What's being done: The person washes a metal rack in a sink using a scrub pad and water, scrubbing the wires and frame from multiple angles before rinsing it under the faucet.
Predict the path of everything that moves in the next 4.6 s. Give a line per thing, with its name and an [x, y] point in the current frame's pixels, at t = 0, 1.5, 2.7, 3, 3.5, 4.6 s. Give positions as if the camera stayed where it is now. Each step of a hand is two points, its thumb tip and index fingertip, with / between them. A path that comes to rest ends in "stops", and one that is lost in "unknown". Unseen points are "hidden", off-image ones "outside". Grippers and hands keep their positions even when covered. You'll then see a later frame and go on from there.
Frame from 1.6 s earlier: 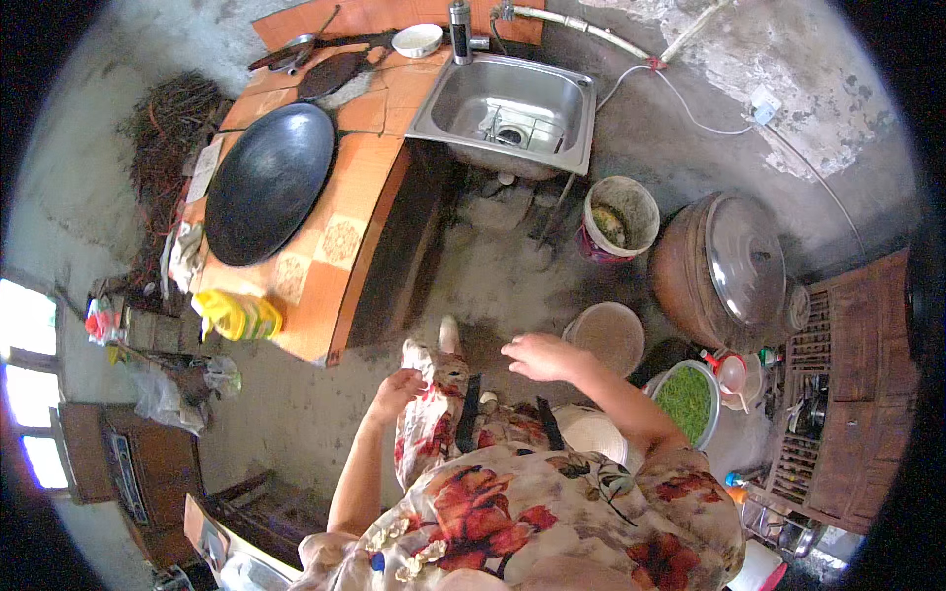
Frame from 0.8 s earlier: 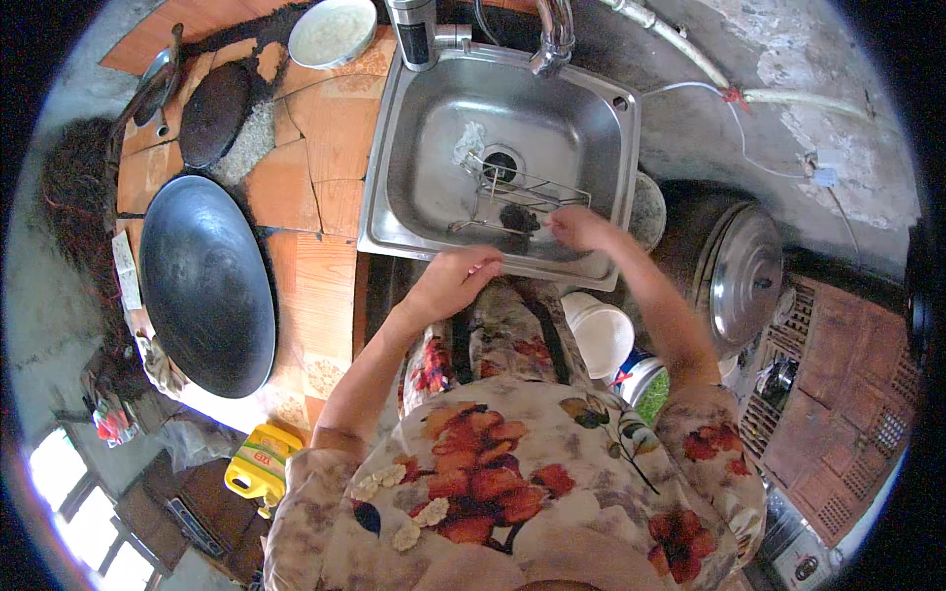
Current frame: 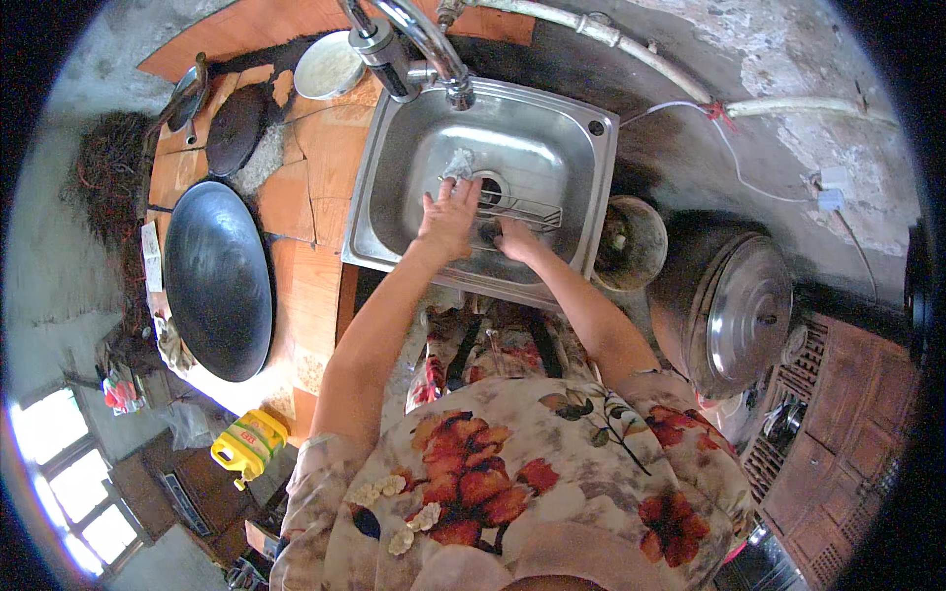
metal wire rack: [510, 211] [500, 184] [491, 178] [493, 177] [499, 166] [509, 184]
steel wool scrub pad: [492, 232] [453, 93] [444, 87] [449, 84] [489, 123] [505, 146]
left hand: [466, 242]/[478, 181] [468, 222]/[459, 194] [484, 230]/[481, 207] [484, 227]/[481, 205] [490, 225]/[459, 180] [458, 223]/[471, 164]
right hand: [497, 238]/[496, 221] [430, 87]/[433, 85] [429, 99]/[435, 101] [430, 100]/[438, 90] [476, 129]/[472, 126] [488, 146]/[489, 151]

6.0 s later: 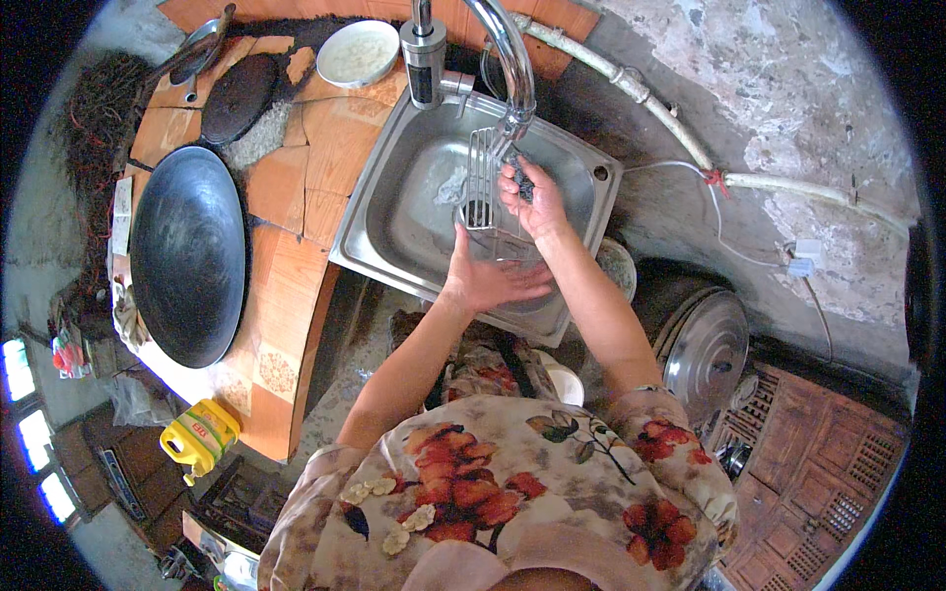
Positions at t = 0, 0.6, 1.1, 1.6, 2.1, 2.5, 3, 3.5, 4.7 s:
metal wire rack: [495, 199] [478, 188] [454, 186] [462, 191] [466, 183] [451, 181] [462, 186] [455, 191] [467, 197]
steel wool scrub pad: [522, 182] [515, 171] [483, 191] [505, 181] [499, 191] [485, 178] [492, 186] [508, 183] [498, 189]
left hand: [465, 225]/[523, 253] [450, 219]/[467, 231] [429, 218]/[455, 225] [433, 222]/[451, 227] [440, 211]/[464, 217] [436, 214]/[467, 196] [434, 208]/[464, 200] [429, 211]/[454, 196] [436, 168]/[464, 172]
right hand: [521, 159]/[511, 165] [500, 173]/[501, 175] [471, 189]/[474, 186] [498, 158]/[494, 155] [479, 195]/[490, 190] [468, 187]/[478, 176] [474, 189]/[484, 188] [489, 184]/[490, 179] [489, 209]/[487, 187]

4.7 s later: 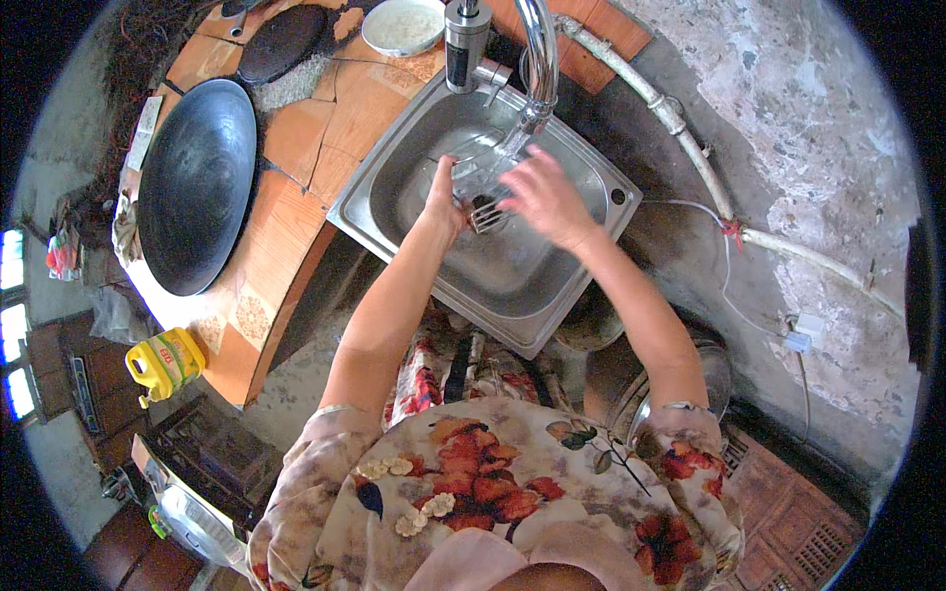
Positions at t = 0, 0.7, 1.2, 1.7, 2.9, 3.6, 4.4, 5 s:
metal wire rack: [477, 189] [468, 184] [482, 200] [498, 206] [471, 184] [482, 187] [490, 203] [487, 206]
steel wool scrub pad: [508, 186] [510, 179] [467, 186] [461, 189] [479, 204] [579, 158] [539, 165] [566, 187]
left hand: [453, 154]/[481, 164] [441, 159]/[468, 174] [455, 160]/[469, 184] [465, 165]/[479, 188] [440, 158]/[454, 175] [442, 162]/[464, 173] [443, 178]/[452, 185] [469, 181]/[433, 162]
right hand: [494, 204]/[498, 182] [503, 204]/[497, 174] [479, 201]/[476, 184] [474, 217]/[474, 207] [495, 213]/[483, 193] [574, 160]/[577, 144] [527, 168]/[532, 156] [549, 183]/[555, 165]

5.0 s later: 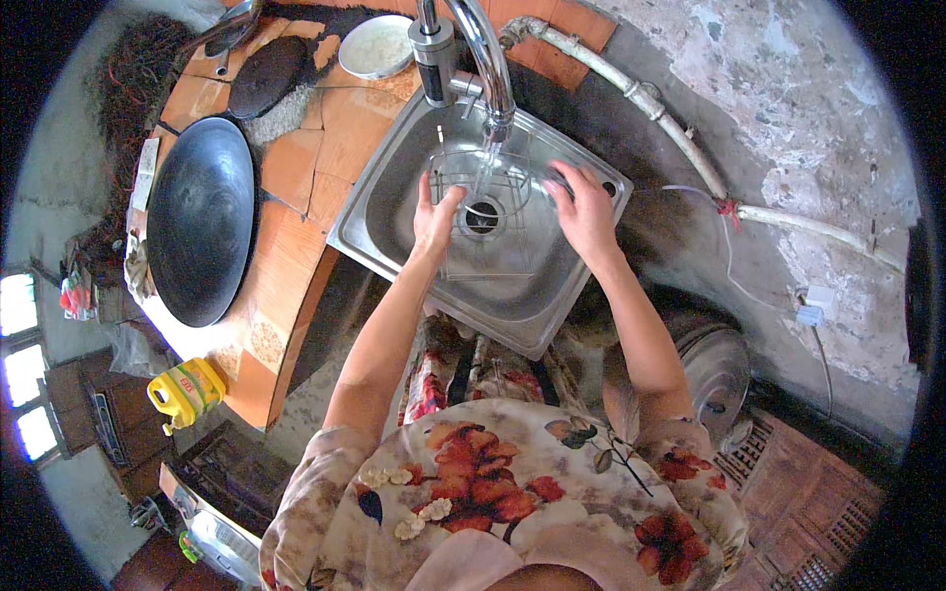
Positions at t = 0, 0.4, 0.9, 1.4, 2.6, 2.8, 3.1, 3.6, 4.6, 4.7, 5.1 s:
metal wire rack: [485, 214] [486, 222] [483, 225] [501, 226] [504, 223] [484, 214] [475, 226] [497, 244] [461, 205] [459, 207] [460, 197]
steel wool scrub pad: [557, 189] [518, 171] [515, 168] [526, 172] [524, 162] [529, 155] [555, 159] [500, 161] [520, 175] [506, 168] [525, 179]
left hand: [464, 192]/[429, 175] [476, 200]/[440, 181] [505, 206]/[448, 160] [468, 169]/[482, 162] [463, 196]/[501, 176] [439, 193]/[489, 180] [428, 183]/[498, 186] [463, 178]/[524, 213] [482, 230]/[478, 218] [481, 242]/[477, 223] [471, 244]/[473, 217]
right hand: [540, 187]/[544, 168] [509, 178]/[511, 161] [507, 149]/[506, 153] [513, 150]/[511, 153] [519, 134]/[510, 141] [519, 154]/[535, 144] [544, 155]/[540, 137] [498, 169]/[481, 159] [505, 177]/[499, 167] [499, 171]/[494, 162] [504, 181]/[499, 172]

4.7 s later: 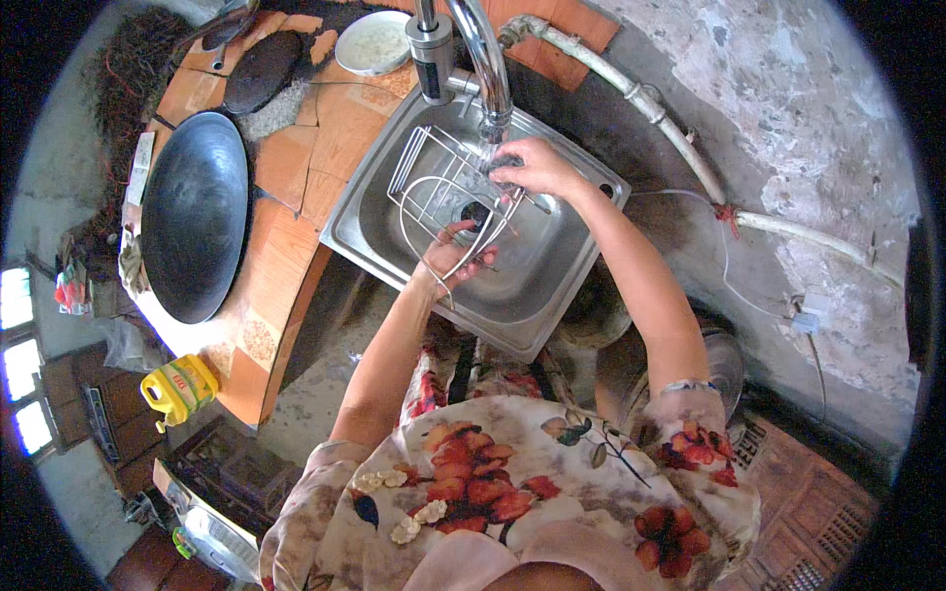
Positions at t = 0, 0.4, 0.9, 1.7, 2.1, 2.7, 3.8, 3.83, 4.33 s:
metal wire rack: [454, 207] [455, 197] [459, 189] [481, 218] [500, 235] [473, 212] [503, 237] [505, 237] [501, 225]
steel wool scrub pad: [503, 168] [521, 180] [508, 163] [531, 159] [489, 199] [552, 164] [573, 159] [568, 158] [547, 170]
left hand: [476, 242]/[472, 224] [465, 245]/[468, 217] [466, 239]/[463, 228] [451, 244]/[448, 232] [465, 240]/[465, 230] [444, 245]/[457, 230] [463, 229]/[466, 221] [463, 227]/[466, 221] [447, 219]/[452, 206]
right hand: [495, 172]/[490, 162] [500, 182]/[494, 172] [496, 170]/[491, 162] [514, 167]/[512, 142] [495, 206]/[466, 180] [551, 167]/[545, 147] [559, 156]/[550, 155] [560, 148]/[550, 145] [534, 154]/[533, 159]

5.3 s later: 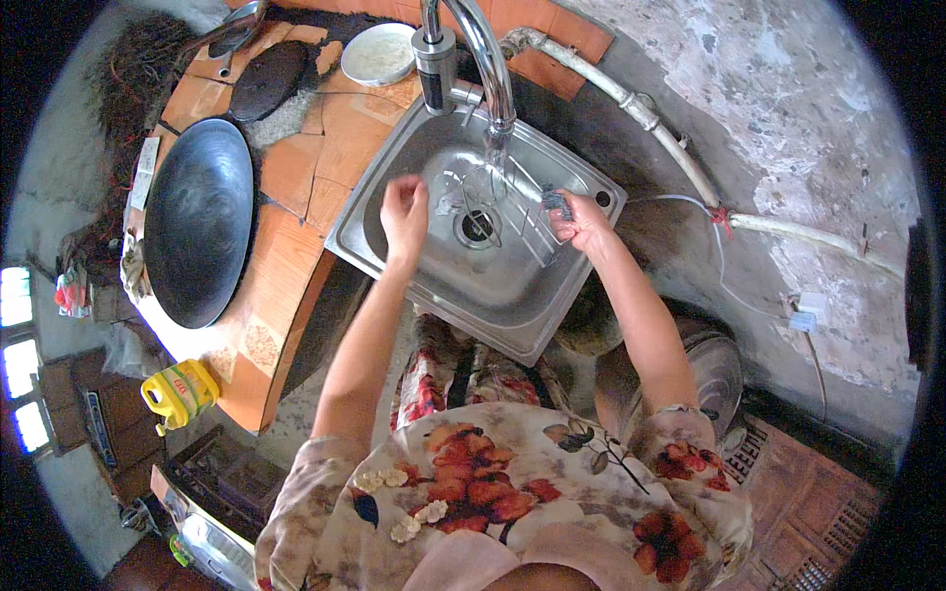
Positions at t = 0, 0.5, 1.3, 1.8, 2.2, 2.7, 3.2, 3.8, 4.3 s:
metal wire rack: [500, 204] [472, 212] [485, 231] [471, 221] [487, 233] [487, 231] [494, 232] [486, 259] [490, 265]
steel wool scrub pad: [556, 204] [544, 226] [528, 188] [519, 213] [525, 199] [491, 217] [487, 231] [515, 215] [519, 218]
left hand: [420, 185]/[417, 182] [436, 226]/[464, 225] [446, 228]/[455, 222] [442, 218]/[448, 223] [447, 219]/[474, 235] [442, 210]/[475, 232] [443, 207]/[476, 238] [447, 196]/[496, 248] [460, 200]/[490, 253]
right hand: [554, 189]/[544, 204] [539, 213]/[528, 223] [516, 184]/[519, 203] [515, 210]/[523, 202] [527, 194]/[519, 195] [490, 200]/[493, 199] [481, 224]/[486, 216] [516, 212]/[500, 210] [507, 221]/[499, 209]

